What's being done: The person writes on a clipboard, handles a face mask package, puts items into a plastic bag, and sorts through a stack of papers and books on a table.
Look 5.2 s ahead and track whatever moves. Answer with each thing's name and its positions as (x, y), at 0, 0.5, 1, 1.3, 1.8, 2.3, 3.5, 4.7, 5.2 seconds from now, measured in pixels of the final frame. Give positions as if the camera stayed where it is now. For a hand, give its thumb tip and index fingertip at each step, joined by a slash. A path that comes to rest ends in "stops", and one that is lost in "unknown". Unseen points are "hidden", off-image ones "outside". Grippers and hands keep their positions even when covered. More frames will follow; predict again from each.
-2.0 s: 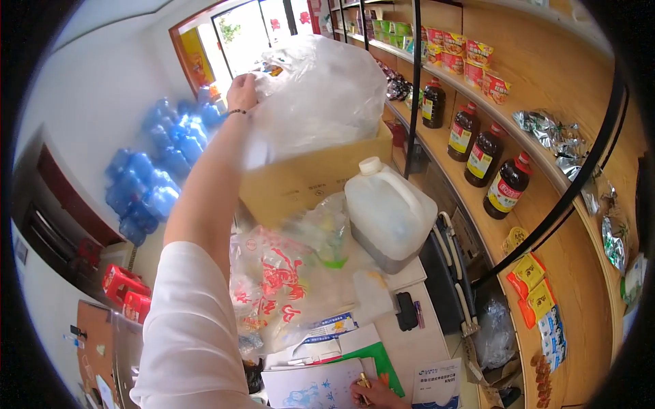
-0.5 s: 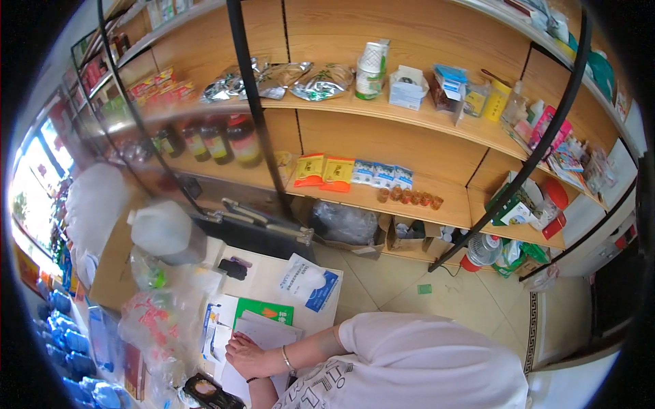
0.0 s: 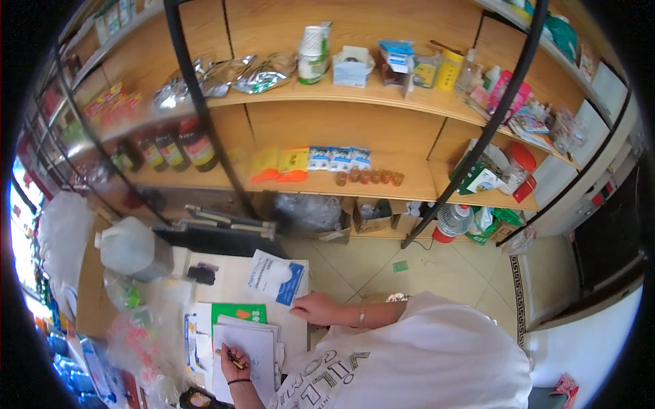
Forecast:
small gold metal items: (236, 360) (237, 356) hidden hidden hidden hidden (239, 352) (251, 369) (245, 360)
left hand: (218, 345)/(228, 352) (221, 339)/(232, 348) (225, 307)/(237, 310) (229, 291)/(241, 296) (230, 286)/(242, 293) (232, 283)/(243, 292) (218, 340)/(231, 348) (234, 356)/(245, 365) (234, 353)/(243, 362)
right hand: (293, 313)/(298, 310) (356, 195)/(358, 195) (431, 57)/(434, 57) (429, 58)/(433, 57) (441, 52)/(439, 53) (436, 63)/(439, 60) (429, 48)/(433, 48) (379, 152)/(371, 142) (340, 230)/(327, 230)

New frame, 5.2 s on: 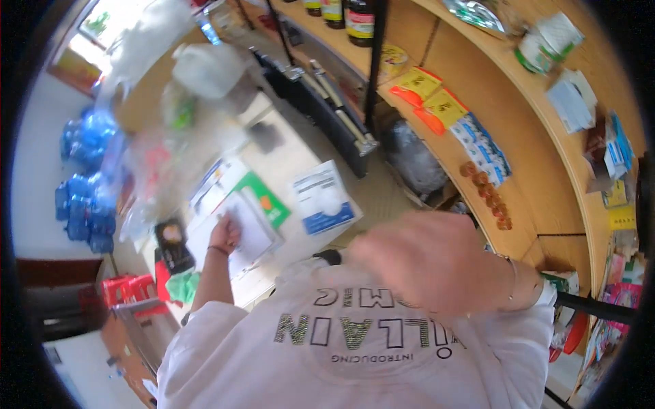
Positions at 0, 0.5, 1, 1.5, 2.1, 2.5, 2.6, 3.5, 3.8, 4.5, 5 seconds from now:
small gold metal items: (229, 225) (232, 215) (235, 205) (235, 197) (372, 354) (438, 385) (455, 387) outside outside outside outside
left hand: (226, 211)/(226, 225) (231, 196)/(230, 207) (241, 187)/(238, 201) (237, 180)/(236, 194) (383, 345)/(376, 353) (451, 381)/(444, 381) (463, 386)/(457, 386) outside outside outside outside
right hand: (383, 265)/(368, 255) (364, 356)/(364, 359) (331, 362)/(327, 363) (329, 388)/(325, 387) (410, 408)/(409, 405) outside outside outside outside outside outside

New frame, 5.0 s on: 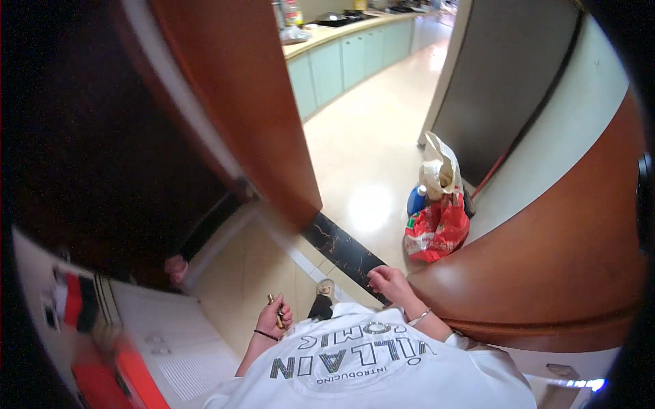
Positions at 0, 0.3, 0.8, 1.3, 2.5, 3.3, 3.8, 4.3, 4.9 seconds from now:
small gold metal items: (276, 312) (276, 277) (295, 271) (270, 256) (280, 131) (245, 218) (233, 227) (230, 171) (228, 100)
left hand: (279, 296)/(281, 306) (286, 262)/(282, 272) (302, 253)/(305, 264) (272, 237)/(277, 244) (273, 121)/(279, 126) (228, 213)/(239, 212) (223, 217)/(231, 220) (229, 164)/(230, 166) (233, 96)/(234, 99)
right hand: (372, 274)/(370, 277) (397, 273)/(394, 276) (416, 289)/(415, 292) (384, 267)/(384, 267) (346, 108)/(350, 112) (167, 107)/(168, 113) (172, 114)/(176, 118) (233, 58)/(232, 58) (224, 57)/(225, 60)

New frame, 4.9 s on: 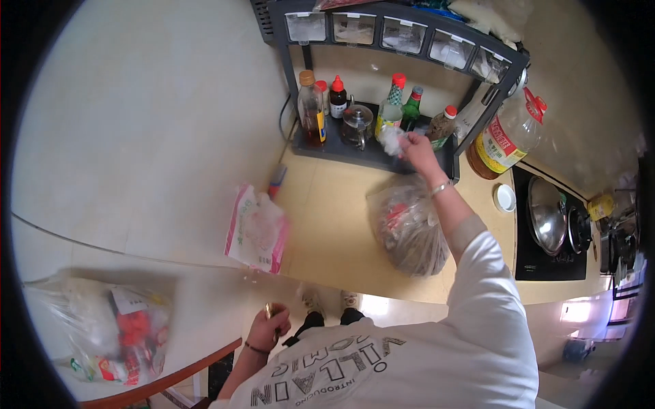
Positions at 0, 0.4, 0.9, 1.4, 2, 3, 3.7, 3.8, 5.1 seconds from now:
small gold metal items: (271, 318) (305, 236) (294, 237) (291, 237) (288, 240) (324, 261) (337, 248) (336, 249) hidden
small clear plastic bag: (392, 140) (342, 231) (336, 240) (355, 240) (343, 245) (337, 259) (333, 253) (334, 254) (324, 339)
left hand: (285, 312)/(286, 312) (325, 240)/(321, 239) (311, 240)/(308, 242) (308, 238)/(307, 233) (303, 235)/(300, 242) (329, 247)/(331, 250) (311, 229)/(306, 220) (310, 232)/(306, 223) (319, 347)/(316, 342)
right hand: (398, 139)/(397, 143) (355, 224)/(353, 224) (352, 234)/(348, 232) (381, 226)/(374, 222) (385, 232)/(382, 234) (349, 260)/(349, 254) (357, 266)/(363, 264) (360, 266)/(365, 264) (325, 332)/(320, 330)

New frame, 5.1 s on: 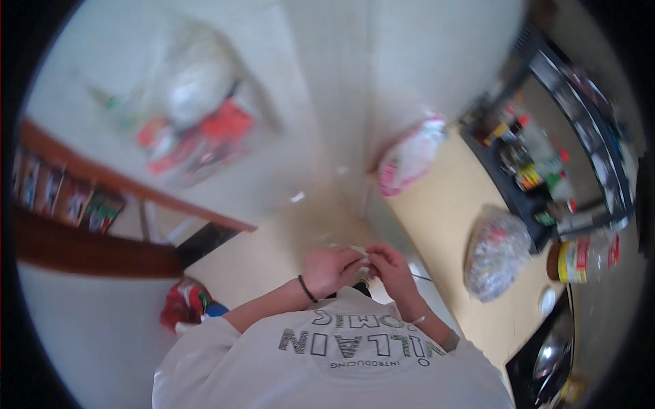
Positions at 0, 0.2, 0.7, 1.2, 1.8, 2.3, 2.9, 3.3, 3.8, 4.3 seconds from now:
small clear plastic bag: (363, 262) (351, 276) (258, 286) (209, 269) (173, 252) (161, 229) (143, 209) (142, 205) (130, 213) (151, 198)
left hand: (361, 262)/(363, 255) (346, 271)/(344, 269) (261, 305)/(260, 295) (216, 294)/(215, 287) (168, 260)/(166, 252) (161, 232)/(164, 230) (141, 211)/(144, 210) (132, 218)/(131, 220) (121, 214)/(118, 213) (112, 331)/(115, 336)
right hand: (373, 256)/(368, 251) (352, 270)/(350, 260) (264, 278)/(259, 281) (236, 301)/(230, 298) (172, 246)/(179, 251) (160, 224)/(154, 221) (143, 205)/(139, 203) (150, 193)/(148, 191) (139, 217)/(141, 216) (144, 199)/(147, 198)

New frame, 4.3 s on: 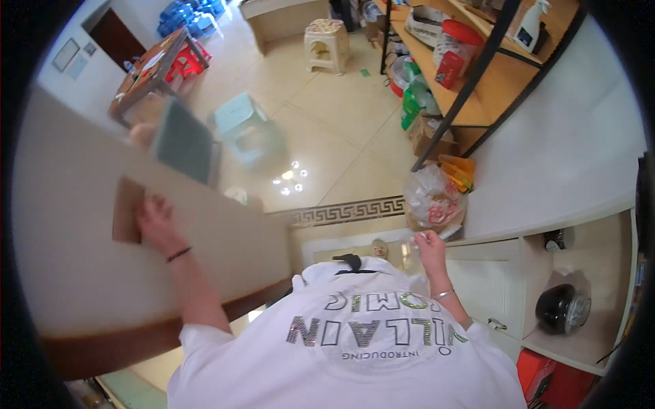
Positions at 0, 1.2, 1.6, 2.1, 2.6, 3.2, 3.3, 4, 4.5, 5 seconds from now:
small clear plastic bag: (411, 254) (335, 48) (330, 18) outside outside outside outside outside outside outside
left hand: (151, 203)/(153, 194) (335, 50)/(337, 44) (325, 23)/(326, 23) outside outside outside outside outside outside outside
right hand: (418, 235)/(418, 238) (335, 46)/(336, 48) (327, 17)/(327, 17) outside outside outside outside outside outside outside

